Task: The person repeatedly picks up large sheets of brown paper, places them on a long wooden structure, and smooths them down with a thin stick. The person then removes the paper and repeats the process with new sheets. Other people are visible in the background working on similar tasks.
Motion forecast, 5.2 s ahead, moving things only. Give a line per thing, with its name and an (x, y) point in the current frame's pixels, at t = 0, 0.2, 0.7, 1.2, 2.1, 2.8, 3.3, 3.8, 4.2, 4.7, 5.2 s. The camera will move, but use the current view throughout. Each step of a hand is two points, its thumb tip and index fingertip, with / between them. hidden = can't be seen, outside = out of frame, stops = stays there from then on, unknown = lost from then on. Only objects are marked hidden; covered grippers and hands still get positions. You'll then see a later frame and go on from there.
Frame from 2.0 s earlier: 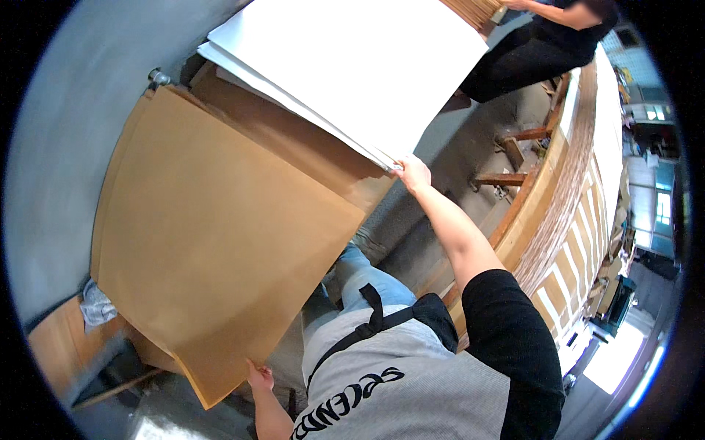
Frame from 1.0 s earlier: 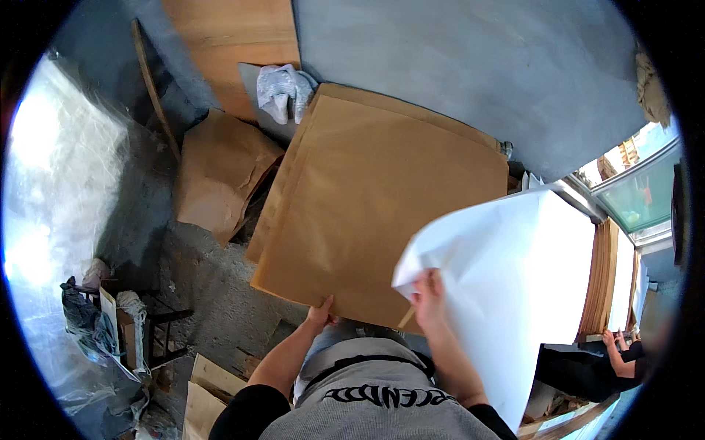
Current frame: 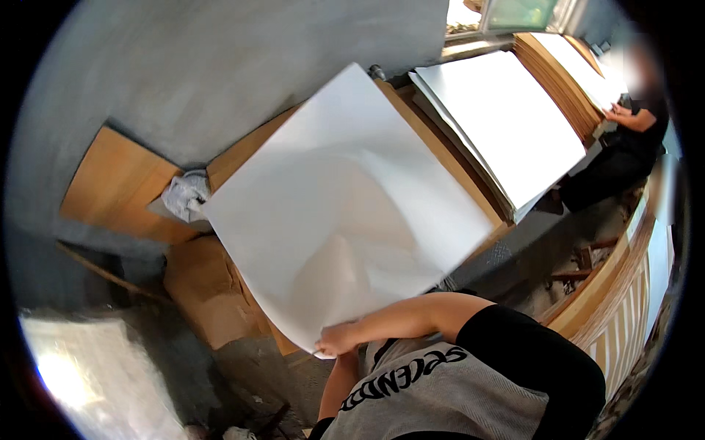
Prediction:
thin wooden stick: (331, 343) (339, 309) (455, 206) (449, 191) (486, 235) (518, 248) (478, 257) (476, 256) (475, 255) (462, 253) (537, 254)
large white paper sheet: (342, 214) (328, 190) (334, 187) (330, 197) (349, 219) (363, 220) (365, 213) (367, 207) (369, 201) (380, 197) (516, 171)
bunch of large brown paper sheets: (457, 181) (426, 245) (396, 276) (400, 273) (262, 267) (248, 260) (245, 257) (243, 250) (254, 250) (279, 226) (496, 227)
left hand: (340, 317)/(346, 316) (341, 314)/(347, 312) (341, 314)/(349, 319) (345, 319)/(350, 323) (314, 327)/(322, 329) (311, 334)/(318, 335) (304, 335)/(311, 336) (299, 337)/(308, 337) (313, 325)/(323, 327) (273, 305)/(280, 308) (444, 71)/(432, 56)
right hand: (325, 351)/(326, 348) (340, 320)/(339, 323) (449, 193)/(447, 194) (440, 182)/(443, 186) (485, 228)/(489, 236) (515, 233)/(509, 238) (469, 251)/(466, 259) (465, 249)/(464, 259) (464, 250)/(465, 259) (454, 248)/(454, 262) (526, 247)/(526, 261)

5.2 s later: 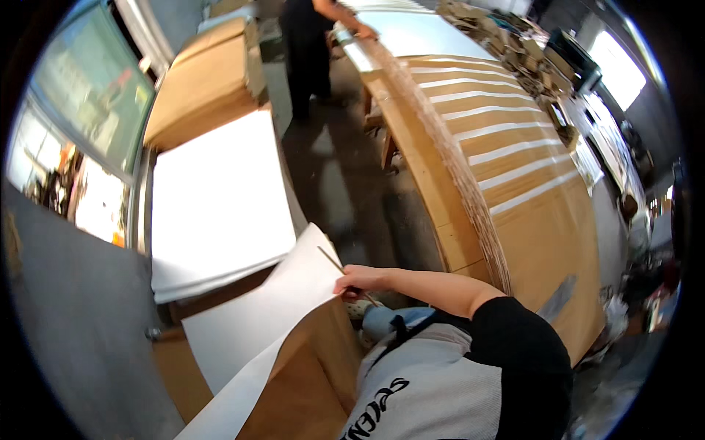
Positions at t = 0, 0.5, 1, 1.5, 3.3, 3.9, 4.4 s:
thin wooden stick: (348, 276) (454, 206) (456, 87) (504, 11) hidden (403, 77) (401, 77)
large white paper sheet: (251, 335) (287, 224) (328, 36) outside outside (421, 41) (423, 41)
bunch of large brown paper sheets: (303, 379) (327, 264) (361, 60) outside outside (401, 18) (399, 19)
left hand: (171, 423)/(156, 410) (133, 223)/(119, 219) (182, 7)/(178, 13) outside outside (376, 34)/(377, 39) (374, 33)/(375, 38)
right hand: (337, 292)/(352, 294) (436, 195)/(431, 209) (444, 88)/(444, 102) (480, 21)/(476, 21) unknown

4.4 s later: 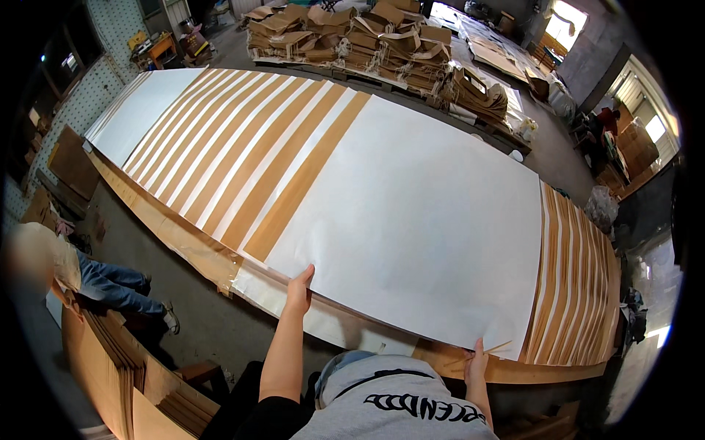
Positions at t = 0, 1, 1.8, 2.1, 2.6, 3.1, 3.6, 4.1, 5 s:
thin wooden stick: (480, 353) (479, 352) (481, 352) (482, 352) (478, 350) (474, 353) (483, 363) (481, 363) (513, 376)
large white paper sheet: (419, 220) (405, 227) (401, 239) (404, 238) (408, 240) (429, 257) (431, 258) (444, 257) (479, 255)
bunch of large brown paper sheets: (308, 174) (296, 177) (288, 189) (290, 190) (297, 202) (394, 212) (431, 220) (456, 216) (504, 238)
left hand: (311, 266)/(315, 265) (297, 265)/(296, 266) (272, 263)/(277, 271) (271, 262)/(277, 272) (266, 261)/(271, 270) (261, 259)/(263, 270) (257, 258)/(262, 269) (253, 256)/(259, 269) (248, 264)/(258, 275)
right hand: (483, 340)/(479, 336) (482, 336)/(477, 335) (485, 336)/(478, 335) (484, 337)/(479, 334) (481, 339)/(477, 336) (474, 340)/(462, 345) (486, 349)/(477, 355) (483, 350)/(474, 355) (507, 379)/(503, 379)

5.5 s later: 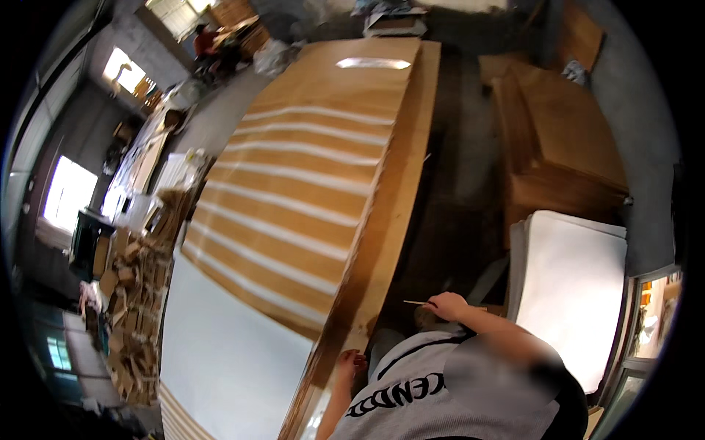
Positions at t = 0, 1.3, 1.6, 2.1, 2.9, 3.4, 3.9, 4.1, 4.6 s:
thin wooden stick: (430, 305) (513, 142) (511, 98) (543, 106) (561, 90) (562, 93) (560, 93) (570, 108) (563, 107)
left hand: (354, 353)/(356, 351) (434, 123)/(434, 126) (442, 97)/(442, 100) (476, 78)/(476, 81) (480, 69)/(480, 71) (470, 69)/(469, 71) (479, 64)/(478, 66) (470, 64)/(468, 66) (469, 62)/(468, 63)
right hand: (425, 307)/(430, 307) (514, 140)/(514, 145) (514, 99)/(512, 104) (543, 105)/(542, 109) (561, 89)/(560, 90) (563, 93)/(561, 93) (560, 93)/(560, 93) (566, 104)/(566, 105) (561, 103)/(561, 104)

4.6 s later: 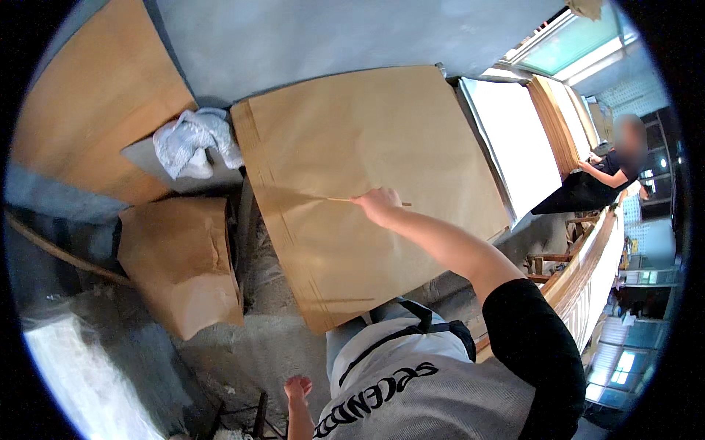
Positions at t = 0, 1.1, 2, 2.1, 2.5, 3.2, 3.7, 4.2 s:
thin wooden stick: (369, 201) (345, 209) (372, 214) (372, 215) (320, 215) (331, 214) (347, 216) (441, 264)
bunch of large brown paper sheets: (369, 181) (374, 186) (367, 188) (372, 187) (371, 186) (372, 186) (373, 186) (379, 208)
left hand: (299, 374)/(300, 373) (295, 313)/(297, 311) (307, 261)/(309, 269) (307, 261)/(310, 269) (302, 265)/(307, 268) (302, 267)/(307, 269) (301, 266)/(305, 268) (316, 315)/(321, 302)
right hand: (360, 205)/(346, 202) (344, 212)/(330, 209) (376, 219)/(363, 211) (375, 218)/(363, 210) (326, 216)/(312, 212) (333, 213)/(321, 209) (352, 218)/(342, 211) (439, 262)/(435, 267)

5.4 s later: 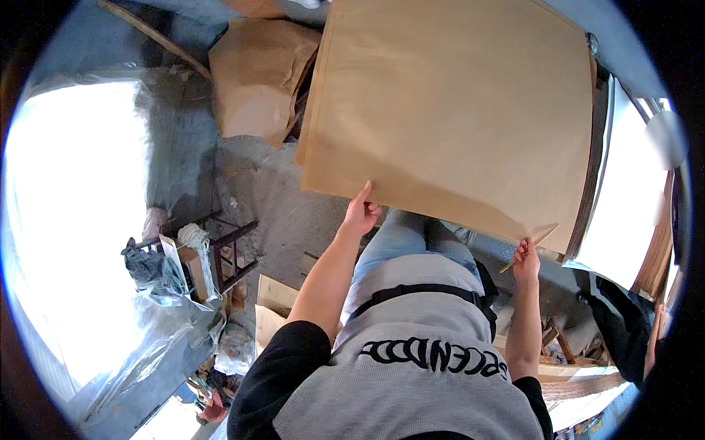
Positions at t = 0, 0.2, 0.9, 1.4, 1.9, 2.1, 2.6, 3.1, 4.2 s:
thin wooden stick: (529, 247) (530, 247) (519, 253) (553, 281) (567, 265) (569, 258) (600, 270) (504, 154) (494, 216)
bunch of large brown paper sheets: (452, 115) (453, 116) (466, 114) (471, 106) (457, 101) (457, 101) (469, 96) (445, 82) (531, 234)
large white paper sheet: (622, 192) (622, 192) (622, 192) (622, 192) (622, 192) (626, 196) (633, 191) (582, 181) (461, 98)
left hand: (368, 183)/(369, 189) (371, 181)/(373, 187) (360, 179)/(364, 185) (339, 172)/(341, 180) (320, 176)/(323, 182) (327, 178)/(331, 184) (344, 182)/(348, 189) (370, 184)/(374, 189) (352, 182)/(361, 184)
right hand: (533, 238)/(526, 239) (534, 237)/(529, 239) (519, 243)/(513, 247) (553, 271)/(549, 272) (565, 258)/(565, 261) (566, 260)/(565, 263) (606, 257)/(602, 257) (502, 146)/(493, 145) (492, 202)/(484, 200)

